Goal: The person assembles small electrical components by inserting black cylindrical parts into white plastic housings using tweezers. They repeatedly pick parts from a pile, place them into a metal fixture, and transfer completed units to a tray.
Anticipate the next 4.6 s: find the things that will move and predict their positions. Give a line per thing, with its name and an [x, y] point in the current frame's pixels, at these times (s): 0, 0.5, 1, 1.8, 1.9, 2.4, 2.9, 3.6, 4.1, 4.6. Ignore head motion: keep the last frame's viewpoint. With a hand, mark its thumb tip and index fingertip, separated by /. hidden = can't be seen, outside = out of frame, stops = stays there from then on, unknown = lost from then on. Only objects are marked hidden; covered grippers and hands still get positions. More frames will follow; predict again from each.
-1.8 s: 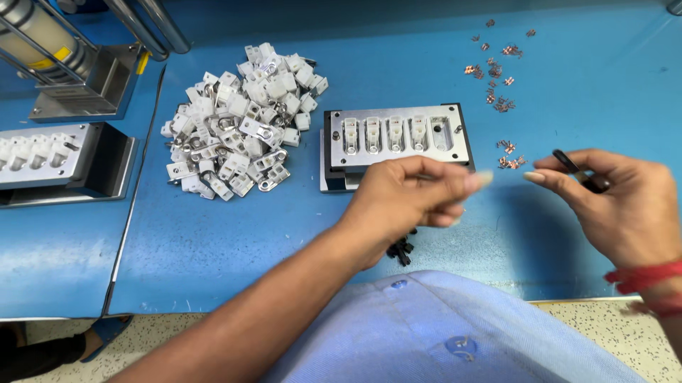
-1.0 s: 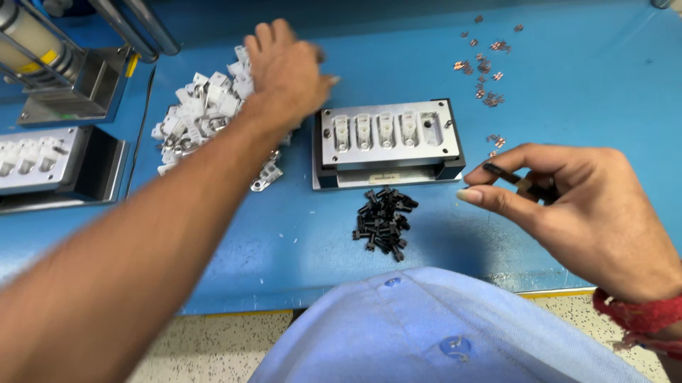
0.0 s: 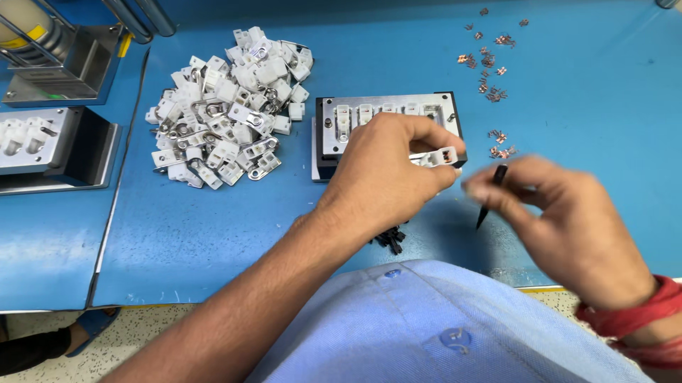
black tweezers: [491, 196] [536, 174] [600, 166] [544, 195] [520, 203] [514, 202] [515, 231] [530, 176] [558, 184] [520, 223]
white plastic housing: [435, 159] [438, 171] [432, 117] stops
black cylindrical pin: hidden hidden hidden hidden hidden hidden [484, 221] [471, 213] stops
black cylindrical pin: hidden hidden hidden hidden hidden hidden hidden [433, 185] [449, 201] [468, 218]
left hand: [454, 172]/[458, 148] [442, 188]/[452, 161] [447, 146]/[439, 96] [423, 223]/[415, 205] [431, 224]/[421, 204] [445, 181]/[444, 195] [479, 221]/[455, 246] [448, 196]/[430, 189] [446, 210]/[441, 212] [454, 218]/[455, 212]
right hand: [482, 189]/[478, 182] [509, 179]/[513, 156] [584, 156]/[572, 145] [508, 208]/[513, 195] [486, 218]/[499, 200] [481, 209]/[480, 188] [482, 238]/[482, 196] [494, 184]/[511, 183] [526, 190]/[543, 182] [474, 226]/[483, 201]

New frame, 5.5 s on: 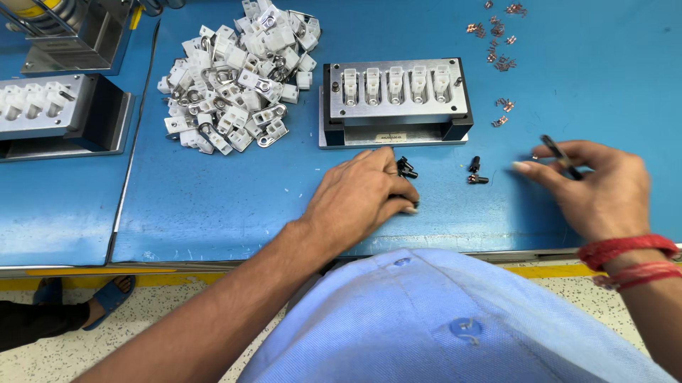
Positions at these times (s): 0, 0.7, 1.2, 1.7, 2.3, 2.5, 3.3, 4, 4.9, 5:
black tweezers: [562, 157] [520, 171] [522, 192] [540, 147] [539, 125] [510, 168] [494, 190] [525, 127] [538, 166] [545, 160]
black cylindrical pin: hidden [471, 165] [496, 181] [503, 172] stops
black cylindrical pin: hidden hidden hidden hidden hidden [445, 167] [467, 164] [486, 161] stops
left hand: [411, 216]/[413, 201] [446, 165]/[457, 169] [466, 189]/[455, 212] [414, 207]/[410, 194] [433, 162]/[430, 168] [438, 160]/[442, 170] [459, 192]/[455, 175] [406, 230]/[399, 209] [478, 163]/[476, 149] [465, 145]/[464, 145]
right hand: [523, 170]/[540, 157] [484, 175]/[488, 143] [483, 208]/[475, 177] [508, 162]/[520, 154] [500, 138]/[509, 123] [482, 181]/[479, 160] [471, 203]/[467, 183] [498, 138]/[514, 129] [499, 181]/[500, 168] [503, 179]/[504, 167]

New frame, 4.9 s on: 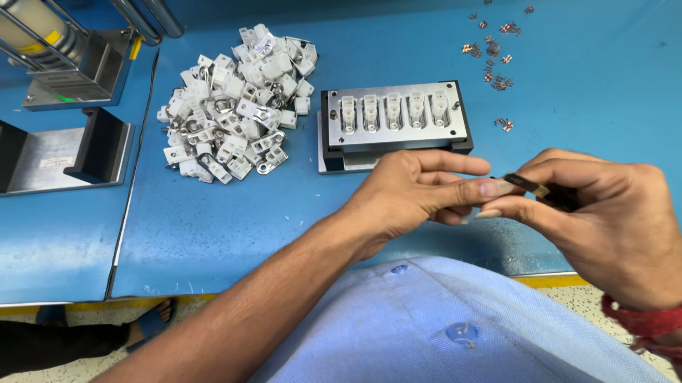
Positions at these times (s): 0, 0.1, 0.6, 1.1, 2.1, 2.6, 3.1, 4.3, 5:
black tweezers: [541, 191] [548, 184] [594, 101] hidden hidden hidden [678, 253] [436, 136] [452, 180]
five-slot metal fixture plate: [395, 114] [395, 114] [315, 64] [15, 152] [64, 141] stops
five-slot metal fixture plate: hidden hidden hidden hidden hidden [273, 114] [398, 119] [394, 113] [394, 113]
white plastic housing: [440, 107] [440, 107] [363, 79] [41, 141] [45, 133] [45, 133] [45, 133] [45, 133] hidden
white plastic housing: hidden hidden hidden hidden hidden hidden hidden [357, 152] [380, 185]
black cylindrical pin: hidden hidden [527, 110] hidden hidden hidden [596, 235] hidden hidden
left hand: [480, 189]/[477, 172] [466, 170]/[464, 168] [288, 95]/[299, 91] outside/[10, 112] [35, 252]/[10, 219] [273, 189]/[269, 80] [394, 159]/[403, 84] [368, 184]/[391, 145] [396, 207]/[409, 176]
right hand: [502, 206]/[502, 193] [506, 203]/[506, 190] [513, 113]/[521, 95] [510, 85]/[526, 69] [430, 81]/[457, 65] [484, 99]/[513, 82] [600, 249]/[619, 244] [395, 159]/[414, 159] [424, 173]/[427, 153]

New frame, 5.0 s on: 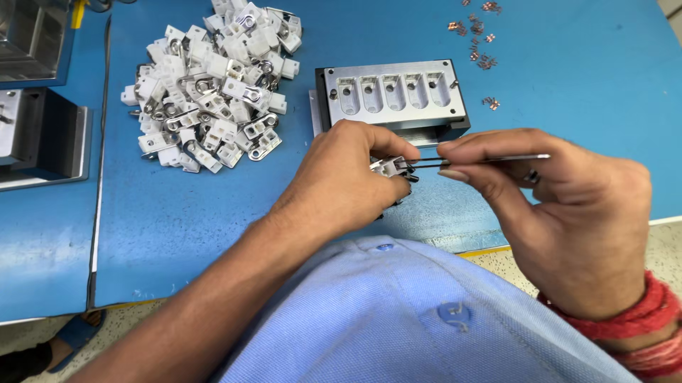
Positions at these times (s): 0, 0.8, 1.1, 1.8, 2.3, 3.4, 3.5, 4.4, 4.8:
black tweezers: [480, 161] [540, 169] [491, 175] [460, 122] [504, 163] [565, 151] [566, 159] [519, 174] [513, 137]
white plastic housing: [390, 167] [353, 88] stops
white plastic housing: hidden hidden hidden [394, 136] [407, 150] [372, 83] stops
black cylindrical pin: [495, 172] [495, 172] [495, 172] [495, 172] [495, 172] [495, 172] [495, 172] [488, 173] [456, 143]
left hand: [404, 189]/[414, 157] [297, 72]/[296, 52] [288, 83]/[293, 58] [415, 151]/[424, 120] [417, 171]/[421, 148] [365, 66]/[352, 57] [357, 57]/[346, 50] [292, 82]/[303, 72] [416, 123]/[428, 92]
right hand: [450, 155]/[454, 135] [526, 146]/[506, 145] [454, 190]/[487, 187] [416, 132]/[422, 135] [488, 178]/[484, 162] [553, 141]/[546, 135] [557, 139]/[541, 138] [485, 182]/[499, 166] [476, 160]/[481, 149]

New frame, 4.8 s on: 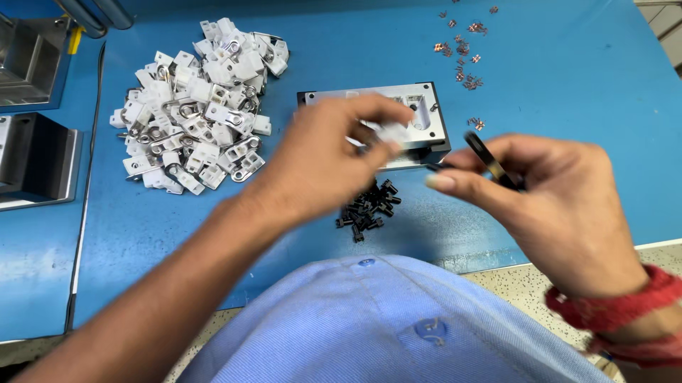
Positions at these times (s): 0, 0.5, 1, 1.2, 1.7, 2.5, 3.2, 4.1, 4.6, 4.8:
black tweezers: [491, 162] [476, 182] [493, 147] [520, 123] [516, 169] [488, 183] [457, 149] [540, 131] [550, 158] [521, 191]
white plastic housing: [388, 136] [388, 160] [383, 158] [378, 106] [374, 110] stops
white plastic housing: hidden hidden hidden hidden hidden [283, 64] [397, 161] [400, 139] [396, 108] [396, 108]
left hand: [393, 147]/[406, 117] [397, 177]/[408, 157] [388, 176]/[408, 144] [391, 122]/[375, 89] [362, 104]/[347, 99] [285, 79]/[294, 57] [412, 173]/[423, 148] [414, 152]/[417, 123] [401, 91]/[378, 58] [322, 51]/[279, 31]
right hand: [454, 184]/[461, 173] [456, 190]/[454, 176] [459, 157]/[466, 133] [485, 133]/[502, 109] [494, 168]/[503, 150] [454, 200]/[462, 180] [419, 162]/[422, 154] [497, 140]/[512, 114] [535, 161]/[540, 142] [507, 173]/[497, 166]

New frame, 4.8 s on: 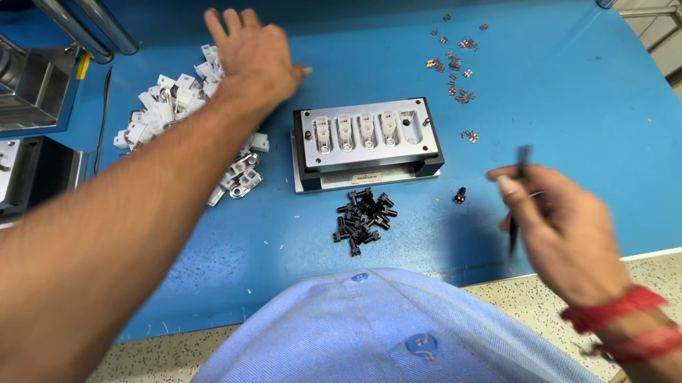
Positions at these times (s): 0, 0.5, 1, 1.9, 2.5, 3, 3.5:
black tweezers: [518, 202] [488, 191] [475, 135] [491, 158] [474, 128] [468, 143] [425, 127]
white plastic housing: hidden [309, 73] [405, 169] [396, 167] [434, 135] [401, 120] [401, 121]
left hand: [318, 71]/[276, 53] [322, 80]/[315, 64] [416, 180]/[423, 150] [406, 184]/[418, 163] [401, 206]/[394, 150] [343, 260]/[318, 209] [361, 246]/[331, 205]
right hand: [502, 185]/[493, 178] [457, 212]/[461, 215] [434, 153]/[441, 165] [463, 154]/[477, 131] [429, 149]/[445, 122] [431, 159]/[442, 129] [405, 153]/[402, 114]

